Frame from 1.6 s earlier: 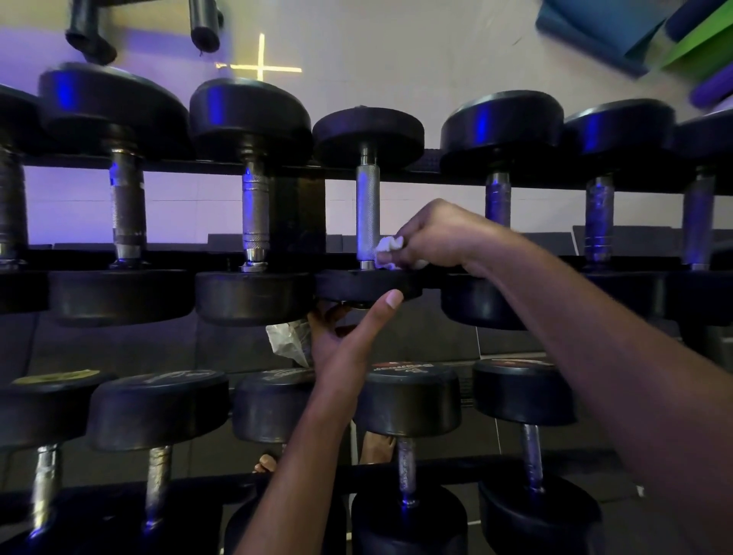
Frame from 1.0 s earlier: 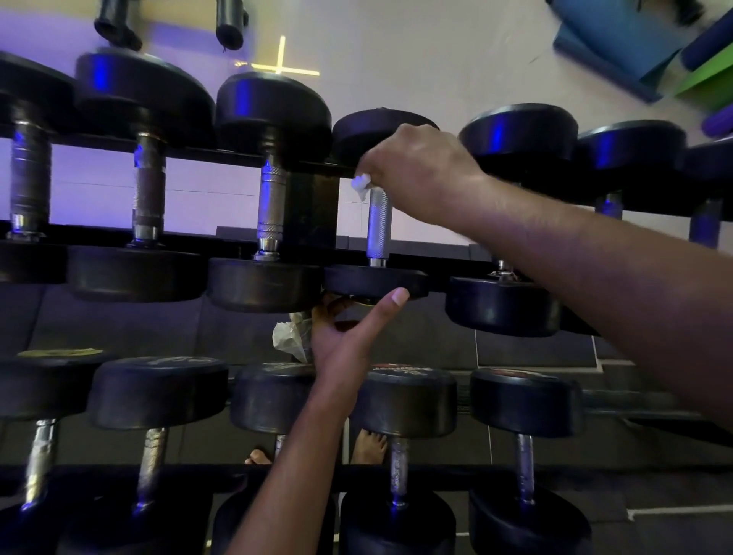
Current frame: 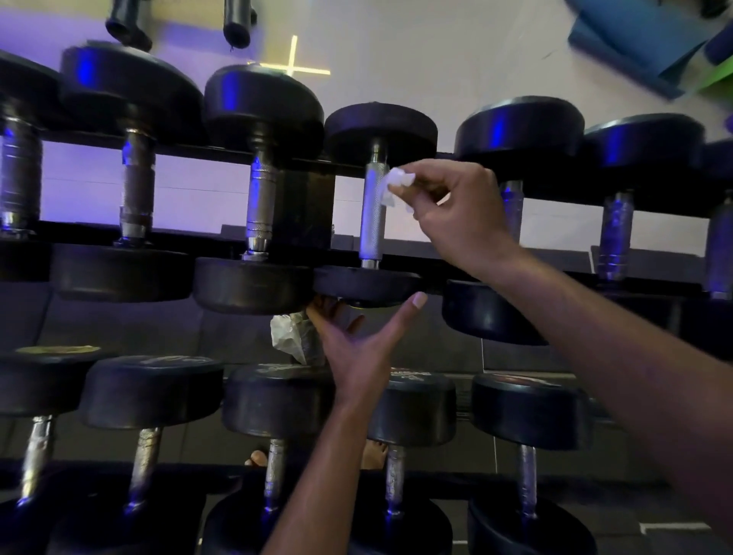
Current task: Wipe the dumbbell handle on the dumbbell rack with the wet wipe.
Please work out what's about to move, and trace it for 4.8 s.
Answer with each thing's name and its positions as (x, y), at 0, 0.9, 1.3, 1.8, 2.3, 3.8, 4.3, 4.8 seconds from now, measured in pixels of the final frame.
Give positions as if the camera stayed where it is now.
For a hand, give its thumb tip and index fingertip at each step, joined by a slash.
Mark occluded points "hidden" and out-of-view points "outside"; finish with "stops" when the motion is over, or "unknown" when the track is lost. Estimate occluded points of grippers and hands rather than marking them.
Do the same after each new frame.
white wet wipe: (397, 183) (390, 169) (384, 175) (379, 165) (371, 202) (395, 175) (351, 175) (351, 232)
left hand: (420, 302)/(333, 279) (401, 312)/(411, 317) (419, 293)/(330, 285) (384, 292)/(360, 296) (373, 290)/(367, 292) (351, 285)/(371, 294) (355, 287)/(367, 300) (354, 290)/(359, 296)
right hand: (398, 180)/(391, 179) (394, 164)/(390, 165) (386, 167)/(384, 168) (390, 156)/(384, 152) (376, 197)/(376, 192) (400, 181)/(405, 172) (366, 159)/(359, 162) (355, 225)/(351, 223)

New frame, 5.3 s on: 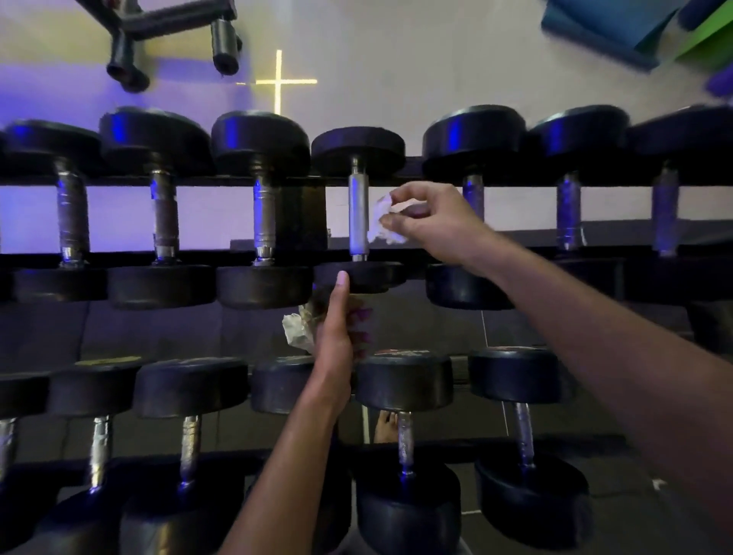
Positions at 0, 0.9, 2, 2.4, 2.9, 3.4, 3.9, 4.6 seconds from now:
white wet wipe: (386, 220) (539, 240) (482, 246) (490, 243) (483, 223) (475, 173) (502, 176) (493, 186)
left hand: (345, 277)/(371, 307) (512, 285)/(452, 306) (502, 295)/(444, 312) (500, 297)/(443, 313) stops
right hand: (383, 220)/(384, 211) (541, 243)/(538, 234) (481, 254)/(506, 255) (489, 250)/(497, 243) (478, 222)/(492, 220) (466, 165)/(484, 187) (479, 181)/(489, 183) (478, 199)/(479, 193)

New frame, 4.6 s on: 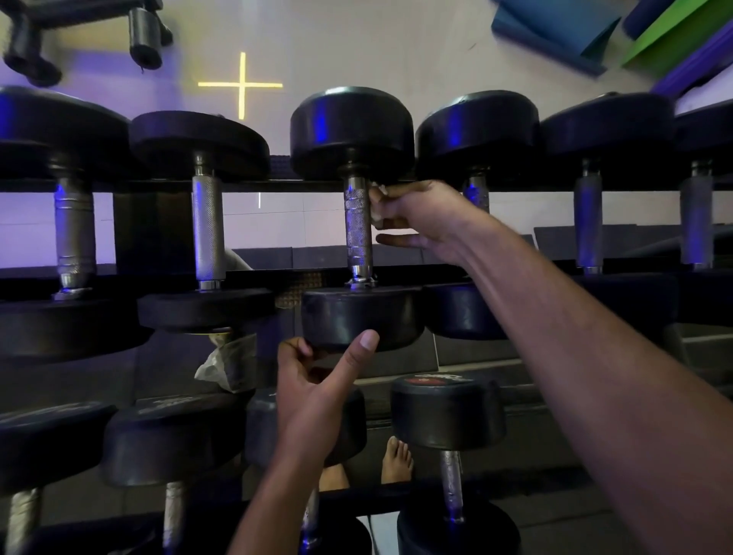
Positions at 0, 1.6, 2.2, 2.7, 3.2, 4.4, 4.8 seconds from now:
white wet wipe: (380, 190) (340, 223) (340, 272) (425, 252) (520, 243) (487, 264) (491, 258)
left hand: (370, 342)/(326, 344) (367, 348)/(335, 347) (366, 348)/(340, 345) (411, 346)/(408, 381) (516, 307)/(445, 317) (511, 310)/(448, 304) (511, 311)/(448, 305)
right hand: (364, 206)/(364, 199) (340, 205)/(335, 219) (340, 274)/(348, 275) (428, 236)/(428, 248) (524, 234)/(520, 237) (484, 269)/(499, 267) (497, 265)/(497, 269)

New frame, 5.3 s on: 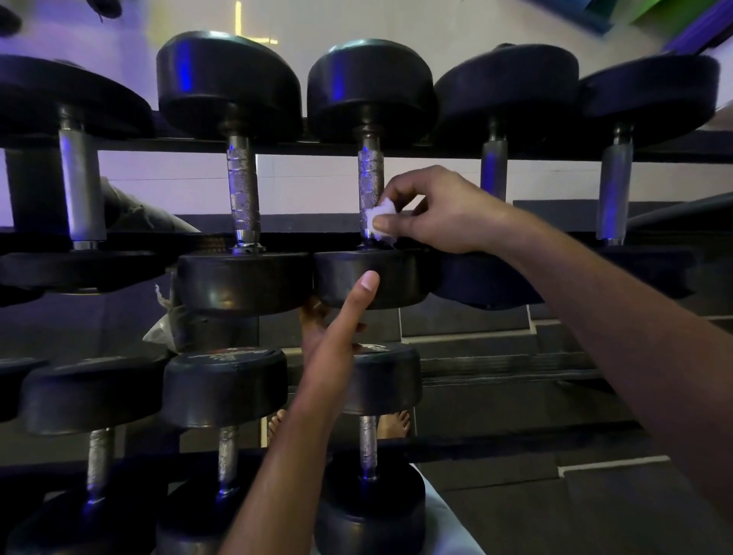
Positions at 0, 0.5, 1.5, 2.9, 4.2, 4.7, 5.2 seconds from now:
white wet wipe: (380, 219) (366, 231) (356, 141) (402, 139) (340, 149) (344, 194) (348, 235)
right hand: (372, 221)/(384, 220) (370, 230)/(368, 222) (357, 136)/(366, 136) (377, 149)/(387, 148) (358, 142)/(358, 158) unknown

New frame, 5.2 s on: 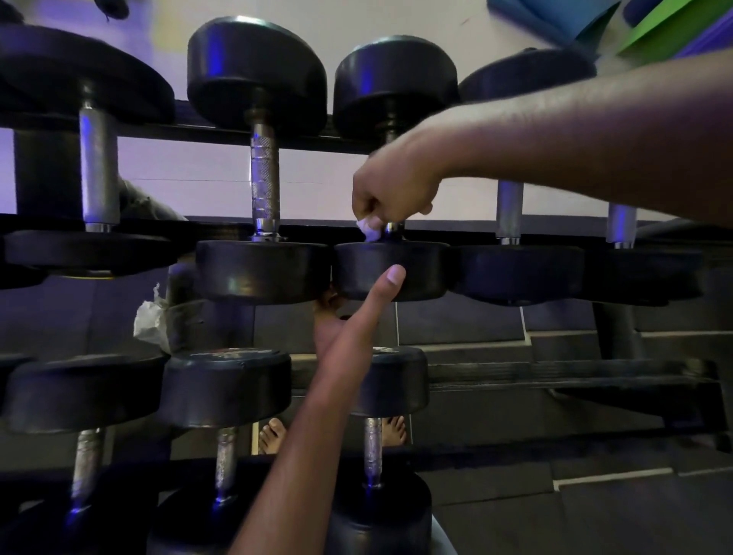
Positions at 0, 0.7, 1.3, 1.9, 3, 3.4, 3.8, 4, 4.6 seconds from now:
white wet wipe: (369, 228) (500, 212) (534, 214) hidden (522, 237) (530, 227) (518, 229) (522, 218) (520, 155)
left hand: (402, 271)/(358, 270) (461, 288)/(446, 307) (567, 272)/(492, 227) (547, 280)/(481, 236) stops
right hand: (383, 209)/(386, 211) (507, 201)/(498, 198) (543, 213)/(535, 204) (480, 243)/(473, 225) (520, 240)/(524, 244) (523, 236)/(533, 218) (508, 237)/(531, 234) (511, 213)/(538, 217) (519, 138)/(534, 153)

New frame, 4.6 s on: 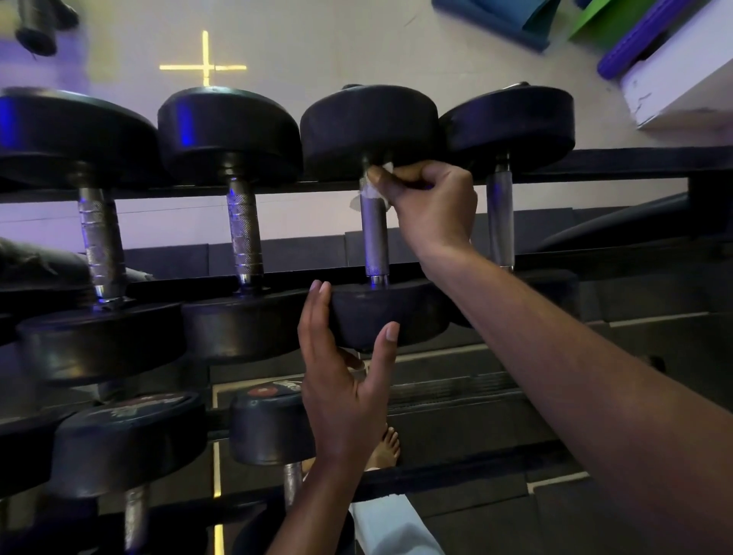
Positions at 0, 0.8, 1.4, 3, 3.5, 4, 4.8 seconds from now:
white wet wipe: (373, 190) (364, 181) (355, 179) (366, 201) (343, 205) (353, 239) (421, 241)
left hand: (387, 325)/(325, 282) (386, 325)/(324, 281) (388, 326)/(323, 282) (386, 327)/(317, 290) (384, 334)/(314, 297) (381, 338)/(313, 297) (414, 331)/(363, 306)
right hand: (368, 174)/(388, 186) (364, 177)/(382, 180) (356, 174)/(372, 180) (360, 209)/(370, 200) (368, 191)/(359, 204) (373, 211)/(378, 228) (420, 231)/(410, 235)

